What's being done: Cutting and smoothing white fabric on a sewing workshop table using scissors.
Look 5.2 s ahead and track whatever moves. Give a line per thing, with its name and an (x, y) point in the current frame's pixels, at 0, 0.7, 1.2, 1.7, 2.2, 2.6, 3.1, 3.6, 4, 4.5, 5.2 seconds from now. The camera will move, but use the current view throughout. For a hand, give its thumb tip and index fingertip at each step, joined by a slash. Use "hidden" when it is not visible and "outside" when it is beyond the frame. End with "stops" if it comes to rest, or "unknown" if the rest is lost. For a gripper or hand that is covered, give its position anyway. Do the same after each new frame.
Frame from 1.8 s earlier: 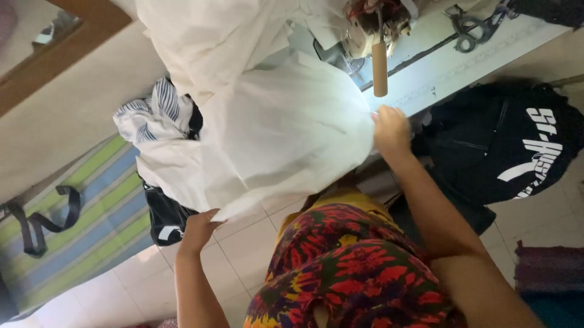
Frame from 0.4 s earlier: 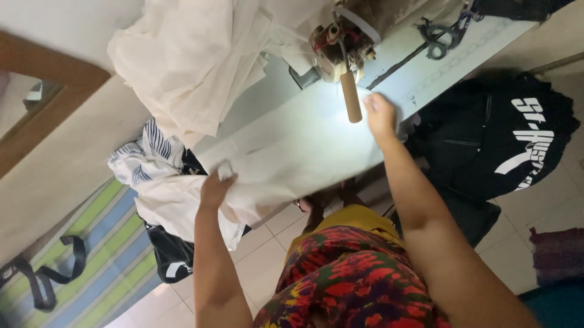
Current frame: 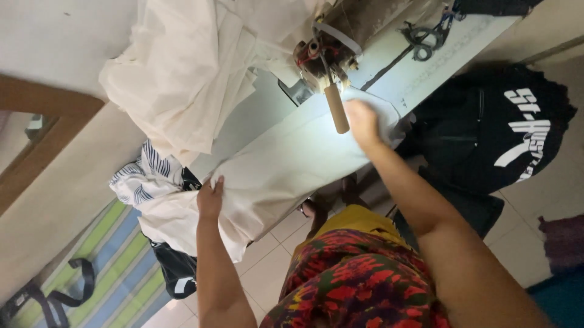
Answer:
white fabric piece: (292, 164) (291, 153) (292, 157) (300, 151) (309, 151) (310, 149) (313, 150) (319, 147) (328, 139) (339, 127) (318, 134)
left hand: (222, 177)/(218, 177) (223, 173)/(209, 174) (227, 174)/(211, 175) (233, 181)/(218, 177) (240, 186)/(220, 178) (237, 180)/(223, 180) (239, 178)/(225, 177) (196, 211)/(199, 213) (310, 175)/(305, 158) (335, 157)/(335, 138) (224, 175)/(210, 179)
right hand: (346, 108)/(346, 108) (358, 68)/(369, 71) (349, 85)/(353, 79) (340, 104)/(343, 89) (408, 115)/(412, 118) (410, 108)/(420, 114) (345, 106)/(344, 86) (368, 82)/(371, 62) (361, 92)/(362, 66) (366, 98)/(358, 79) (327, 132)/(325, 112)

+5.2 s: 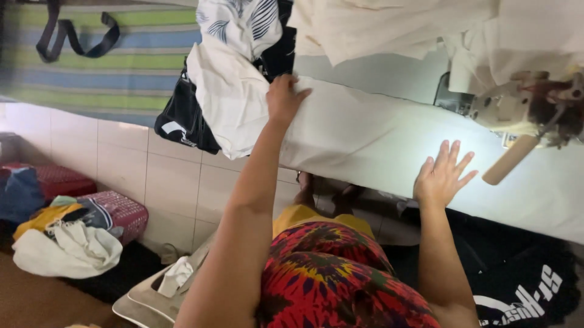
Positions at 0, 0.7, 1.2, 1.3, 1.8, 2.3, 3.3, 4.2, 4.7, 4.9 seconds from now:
white fabric piece: (420, 150) (418, 144) (422, 148) (428, 148) (347, 135) (377, 131) (379, 133) (375, 127) stops
left hand: (309, 93)/(296, 84) (389, 139)/(397, 121) (300, 103)/(281, 92) (298, 120)/(287, 122) (196, 93)/(188, 90) (343, 166)/(354, 157) (339, 188)/(351, 179) (294, 141)/(300, 118) stops
right hand: (430, 158)/(447, 141) (429, 158)/(444, 140) (449, 159)/(464, 143) (448, 158)/(464, 141) (388, 150)/(402, 132) (401, 125)/(366, 126) (390, 172)/(409, 163) (396, 160)/(395, 162) (389, 160)/(393, 156) (389, 160)/(392, 157)

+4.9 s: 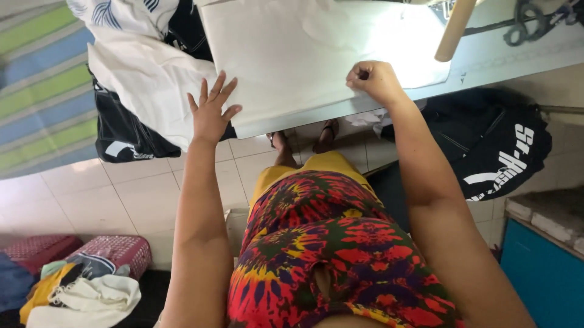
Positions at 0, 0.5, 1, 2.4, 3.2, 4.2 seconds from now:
white fabric piece: (319, 55) (323, 55) (324, 59) (319, 51) (330, 65) (313, 66)
large tailor scissors: (527, 23) (527, 23) (527, 23) (527, 23) (527, 23) (511, 25)
left hand: (240, 108)/(235, 81) (241, 103)/(238, 76) (232, 106)/(239, 87) (238, 124)/(240, 107) (270, 88)/(260, 63) (286, 77)/(281, 52)
right hand: (347, 87)/(349, 82) (351, 80)/(358, 74) (352, 79)/(359, 73) (356, 79)/(358, 70) (299, 66)/(291, 41) (513, 39)/(519, 29)

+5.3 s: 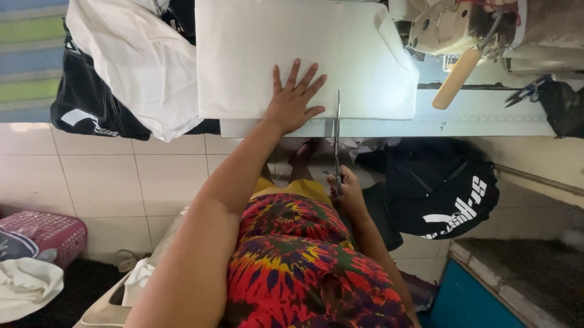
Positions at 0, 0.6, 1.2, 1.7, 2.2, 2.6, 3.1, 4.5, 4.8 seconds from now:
white fabric piece: (301, 64) (293, 69) (283, 71) (286, 72) (286, 73) (278, 77) (286, 73) (340, 79) (342, 80)
large tailor scissors: (338, 150) (337, 142) (336, 105) (338, 89) (371, 114) (385, 189) (386, 173) (362, 161) (362, 164)
wide white fabric offcut: hidden hidden hidden (373, 81) (391, 89) outside hidden hidden hidden
left hand: (327, 107)/(326, 76) (323, 119)/(321, 83) (319, 124)/(316, 86) (320, 128)/(316, 88) (353, 106)/(364, 70) outside (331, 64)/(323, 36) (337, 96)/(337, 70) (353, 120)/(353, 86)
right hand: (325, 175)/(333, 182) (322, 162)/(329, 171) (322, 125)/(327, 136) (325, 108)/(331, 120) (351, 141)/(354, 148) (381, 209)/(368, 208) (381, 201)/(384, 204) (356, 191)/(360, 196) (353, 193)/(356, 197)

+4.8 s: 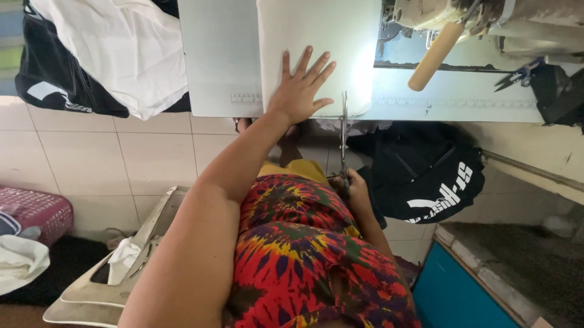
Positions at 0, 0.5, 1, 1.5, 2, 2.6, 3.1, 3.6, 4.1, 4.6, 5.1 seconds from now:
white fabric piece: (318, 55) (319, 55) (317, 57) (306, 54) (303, 54) (294, 58) (292, 70) (285, 65) (278, 65) (273, 70) (275, 58)
large tailor scissors: (344, 148) (342, 144) (339, 138) (334, 132) (334, 124) (331, 121) (326, 119) (328, 102) (325, 92) (326, 78) (367, 142)
narrow white fabric strip: hidden hidden hidden hidden hidden hidden hidden hidden hidden (345, 64) (388, 104)
left hand: (334, 100)/(335, 63) (333, 113)/(335, 69) (331, 119)/(332, 72) (325, 123)/(325, 77) (321, 122)/(322, 81) (314, 76)/(313, 43) (301, 73)/(309, 51) (310, 63)/(308, 29) (306, 72)/(305, 41) (304, 81)/(303, 51) (289, 49)/(295, 16)
right hand: (332, 178)/(336, 182) (331, 172)/(336, 178) (329, 166)/(334, 173) (319, 156)/(326, 163) (317, 149)/(326, 157) (316, 146)/(327, 155) (312, 144)/(320, 152) (315, 127)/(323, 137) (314, 116)/(321, 128) (315, 102)/(319, 116) (343, 159)/(346, 165)

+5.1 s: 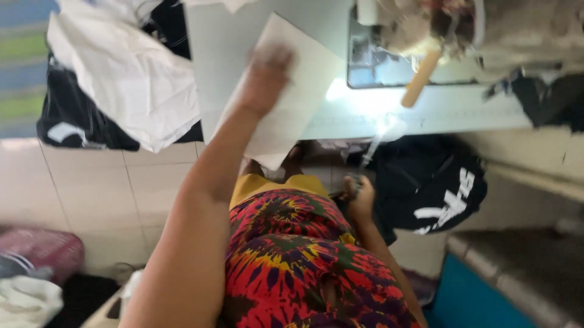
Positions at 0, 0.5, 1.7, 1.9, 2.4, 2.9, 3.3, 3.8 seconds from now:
white fabric piece: (278, 91) (297, 34) (291, 65) (290, 68) (291, 76) (290, 92) (279, 96) outside
large tailor scissors: (367, 159) (378, 174) (343, 142) (342, 146) (347, 140) (351, 128) (376, 136) (445, 117)
left hand: (289, 81)/(293, 53) (260, 55)/(263, 47) (302, 96)/(305, 71) (300, 93)/(307, 70) (318, 103)/(322, 78) (315, 121)/(320, 97) (308, 115)/(307, 85) outside
right hand: (346, 177)/(349, 182) (358, 199)/(360, 198) (362, 177)/(334, 175) (350, 180)/(337, 181) (356, 169)/(339, 170) (363, 154)/(337, 155) (369, 150)/(367, 145) (421, 138)/(422, 139)

